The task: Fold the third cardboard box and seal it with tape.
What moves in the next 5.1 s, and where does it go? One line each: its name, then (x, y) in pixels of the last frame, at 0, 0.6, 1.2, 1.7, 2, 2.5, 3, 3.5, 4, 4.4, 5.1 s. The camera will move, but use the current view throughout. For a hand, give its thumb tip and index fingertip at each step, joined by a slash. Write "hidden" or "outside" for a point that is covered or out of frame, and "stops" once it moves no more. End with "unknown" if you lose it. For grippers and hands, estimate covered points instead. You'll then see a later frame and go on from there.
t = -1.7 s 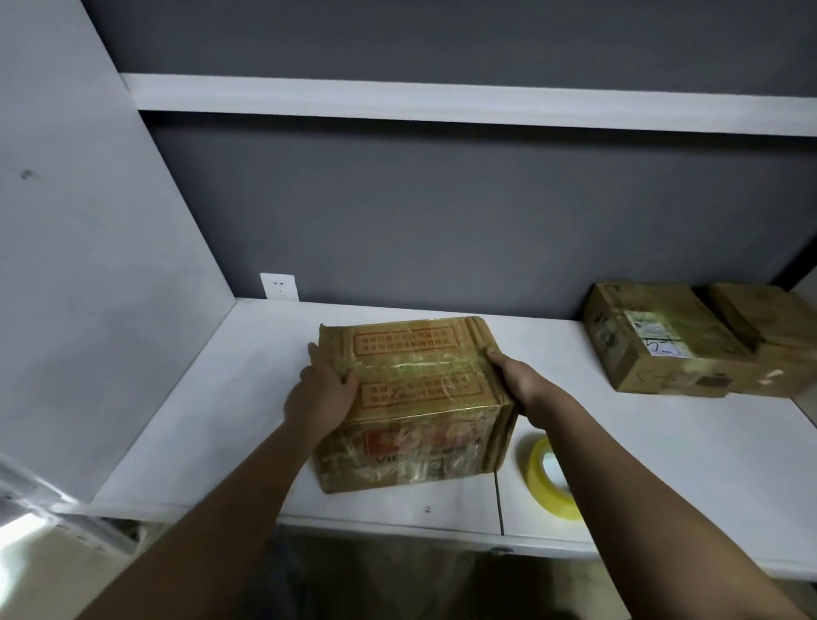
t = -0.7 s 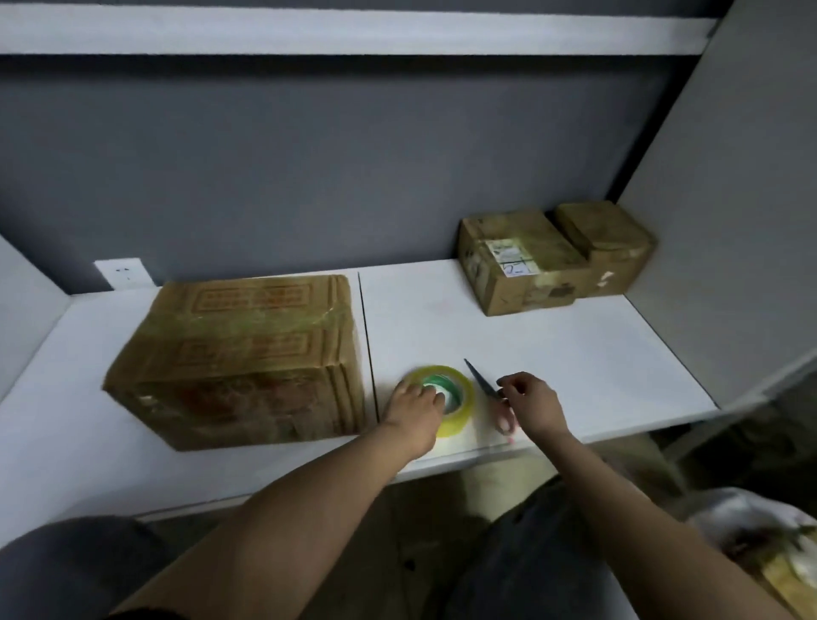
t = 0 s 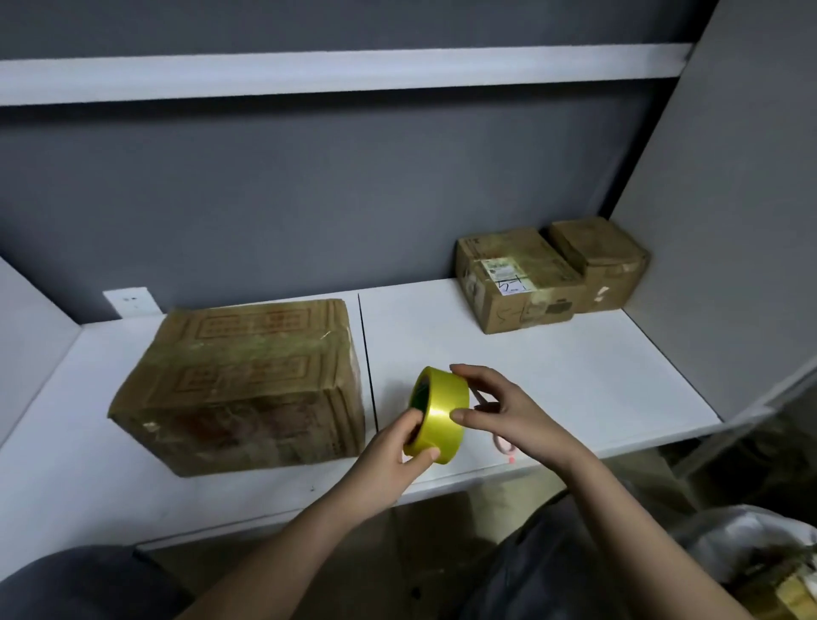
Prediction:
yellowish roll of clear packing tape: (437, 414) (385, 400) (363, 383) (357, 379) (354, 379) (356, 366) (350, 365) (345, 364) (331, 364) (329, 365) (341, 375)
left hand: (441, 446)/(438, 429) (399, 441)/(396, 419) (372, 426)/(383, 379) (369, 423)/(383, 376) (368, 416)/(377, 367) (377, 405)/(385, 355) (370, 403)/(375, 345) (370, 406)/(373, 344) (358, 405)/(361, 346) (371, 378)/(353, 343) (394, 401)/(367, 354)
right hand: (451, 410)/(448, 367) (408, 379)/(408, 373) (379, 392)/(383, 372) (379, 388)/(391, 389) (375, 383)/(384, 354) (384, 376)/(400, 357) (384, 373)/(395, 351) (377, 375)/(389, 334) (387, 361)/(389, 357) (387, 354)/(383, 359) (401, 345)/(394, 345)

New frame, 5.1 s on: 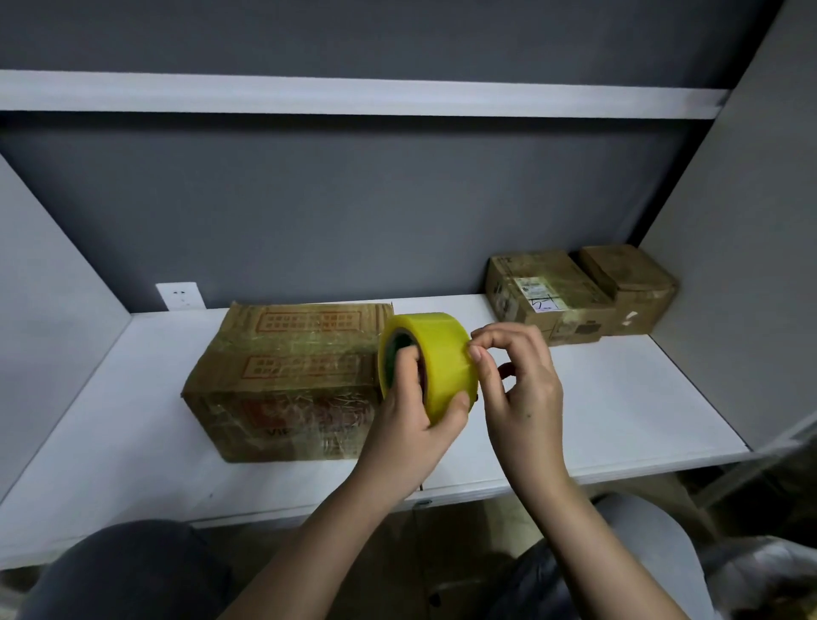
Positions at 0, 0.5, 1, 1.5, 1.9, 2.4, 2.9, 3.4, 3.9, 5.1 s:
large brown cardboard box with red print: (295, 381) (295, 381) (295, 381) (295, 381) (295, 381) (295, 381) (295, 381) (314, 371) (353, 387) (358, 394)
yellowish roll of clear packing tape: (426, 367) (445, 388) (438, 402) (408, 448) (359, 443) (344, 477) (330, 445) (302, 430) (258, 413) (226, 415)
left hand: (474, 393)/(444, 351) (462, 371)/(454, 367) (468, 411)/(443, 365) (416, 410)/(404, 388) (387, 435)/(362, 385) (348, 430)/(341, 399) (328, 401)/(303, 382) (305, 402)/(289, 372) (280, 392)/(280, 370) (268, 375)/(257, 362)
right hand: (478, 344)/(471, 344) (480, 330)/(475, 338) (466, 354)/(500, 329) (430, 339)/(452, 309) (408, 326)/(427, 309) (386, 277)/(404, 259) (339, 290)/(340, 273) (364, 305)/(372, 293) (412, 330)/(420, 315) (415, 240)/(413, 239)

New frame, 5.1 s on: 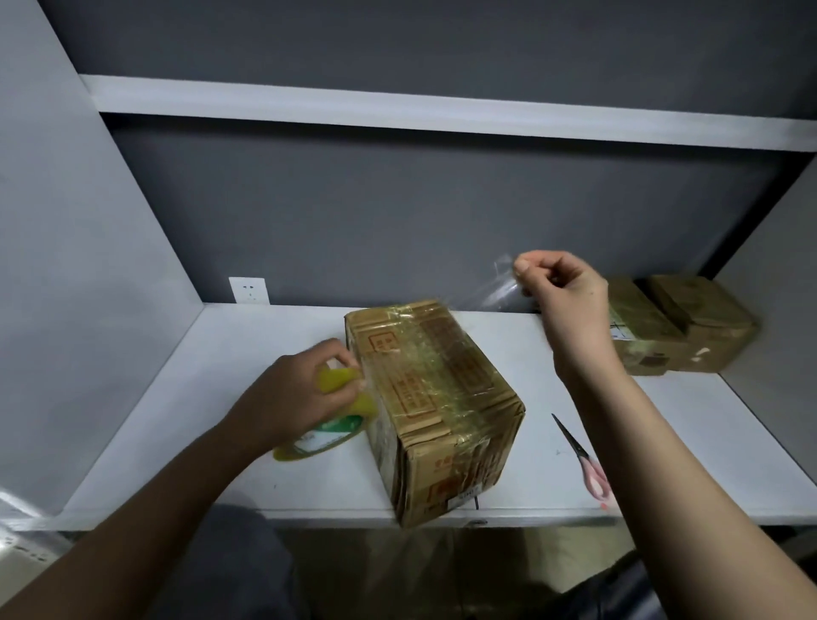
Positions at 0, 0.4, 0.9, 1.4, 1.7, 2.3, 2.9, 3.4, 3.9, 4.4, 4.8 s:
large brown cardboard box with red print: (433, 409) (433, 409) (433, 409) (433, 409) (433, 409) (435, 403) (431, 401) (432, 397) (429, 392) (424, 373) (413, 368)
yellowish roll of clear packing tape: (323, 415) (325, 436) (314, 426) (310, 430) (311, 437) (344, 450) (349, 457) (353, 460) (361, 444) (333, 431) (374, 375)
left hand: (362, 380)/(354, 367) (335, 384)/(324, 359) (355, 396)/(334, 362) (351, 394)/(327, 361) (351, 400)/(328, 370) (383, 410)/(355, 391) (383, 411)/(356, 398) (382, 413)/(358, 400) (377, 453)/(363, 411) (361, 414)/(361, 379) (389, 362)/(395, 322)
right hand: (517, 263)/(517, 261) (512, 324)/(515, 328) (516, 329)/(519, 336) (507, 342)/(510, 349) (500, 352)/(503, 359) (490, 360)/(483, 377) (449, 422)/(464, 363) (382, 419)/(400, 375) (392, 415)/(400, 372) (414, 376)/(415, 344) (465, 353)/(460, 334)

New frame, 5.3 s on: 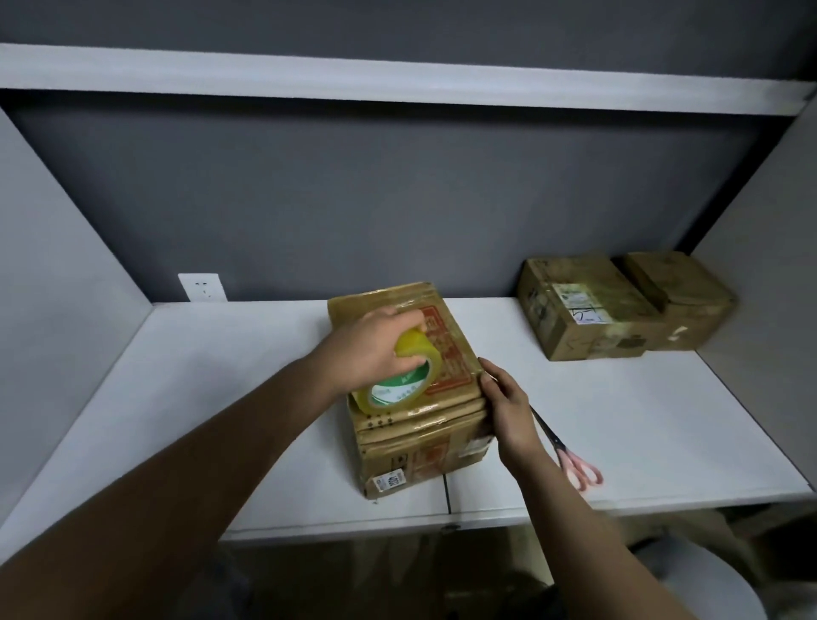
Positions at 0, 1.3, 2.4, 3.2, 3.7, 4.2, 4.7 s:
large brown cardboard box with red print: (412, 389) (376, 401) (367, 399) (365, 378) (373, 373) (373, 371) (377, 366)
yellowish roll of clear packing tape: (397, 373) (331, 397) (256, 463) (322, 457) (305, 488) (347, 463) (339, 435)
left hand: (429, 354)/(428, 325) (376, 381)/(371, 338) (288, 459)/(290, 416) (342, 454)/(322, 414) (330, 482)/(324, 440) (368, 456)/(358, 433) (360, 437)/(356, 393)
right hand: (481, 376)/(474, 360) (412, 407)/(426, 349) (359, 440)/(367, 371) (348, 403)/(355, 357) (360, 393)/(367, 350) (357, 393)/(382, 341) (371, 358)/(405, 334)

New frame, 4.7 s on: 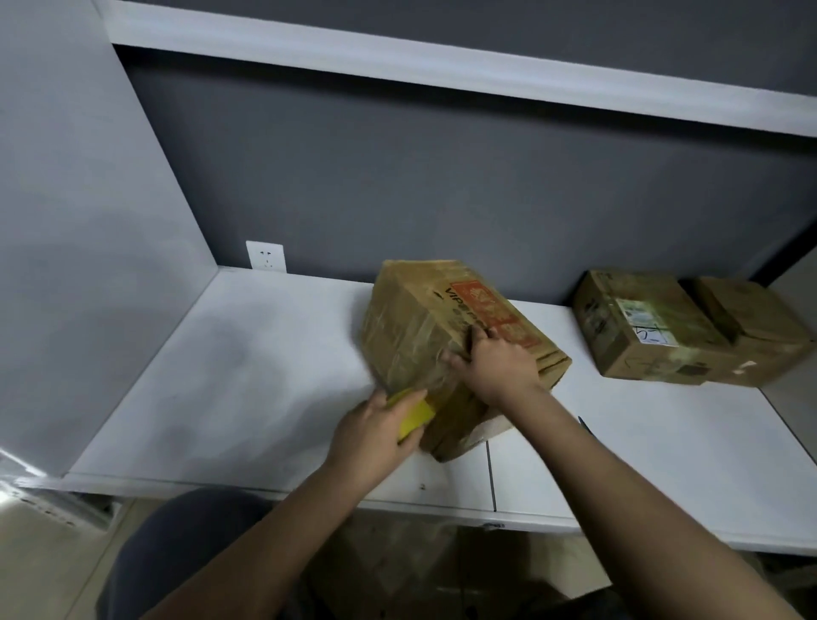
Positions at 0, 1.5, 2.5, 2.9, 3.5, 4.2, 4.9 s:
large brown cardboard box with red print: (456, 355) (519, 375) (508, 374) (511, 370) (512, 365) (487, 379) (493, 386)
yellowish roll of clear packing tape: (405, 417) (473, 355) (400, 415) (424, 419) (430, 411) (504, 355) (516, 364)
left hand: (426, 422)/(424, 379) (497, 340)/(502, 308) (420, 426)/(437, 386) (448, 417)/(455, 377) (441, 415)/(456, 369) (526, 347)/(539, 311) (529, 357)/(541, 327)
right hand: (443, 347)/(475, 328) (509, 398)/(524, 342) (510, 395)/(515, 349) (464, 395)/(483, 351) (487, 356)/(506, 329) (544, 365)/(533, 361) (507, 408)/(534, 362)

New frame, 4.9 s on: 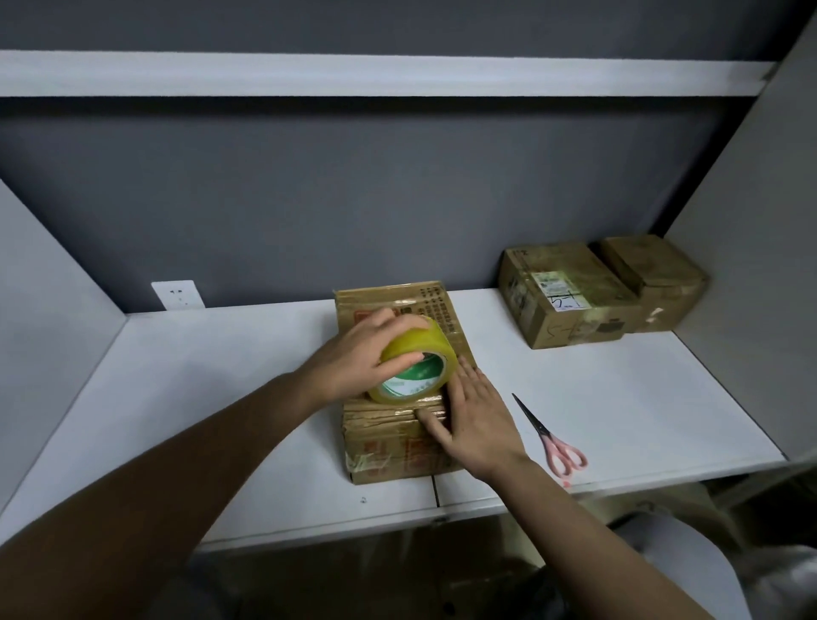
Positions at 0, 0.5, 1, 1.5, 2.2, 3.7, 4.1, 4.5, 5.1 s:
large brown cardboard box with red print: (406, 386) (404, 384) (403, 383) (401, 382) (404, 358) (398, 382) (399, 382) (397, 382) (390, 378)
yellowish roll of clear packing tape: (411, 362) (322, 377) (308, 373) (279, 427) (363, 452) (429, 336) (409, 348) (341, 364) (350, 357)
left hand: (422, 353)/(430, 320) (365, 369)/(390, 344) (338, 375)/(357, 342) (312, 417)/(326, 387) (385, 437)/(384, 399) (443, 324)/(436, 275) (439, 327)/(435, 305) (383, 347)/(387, 327) (375, 334)/(355, 303)
right hand: (419, 405)/(444, 353) (412, 423)/(426, 355) (414, 423)/(428, 356) (409, 417)/(423, 359) (380, 389)/(399, 347) (442, 385)/(447, 341) (437, 387)/(446, 337) (429, 389)/(438, 339) (366, 410)/(391, 343)

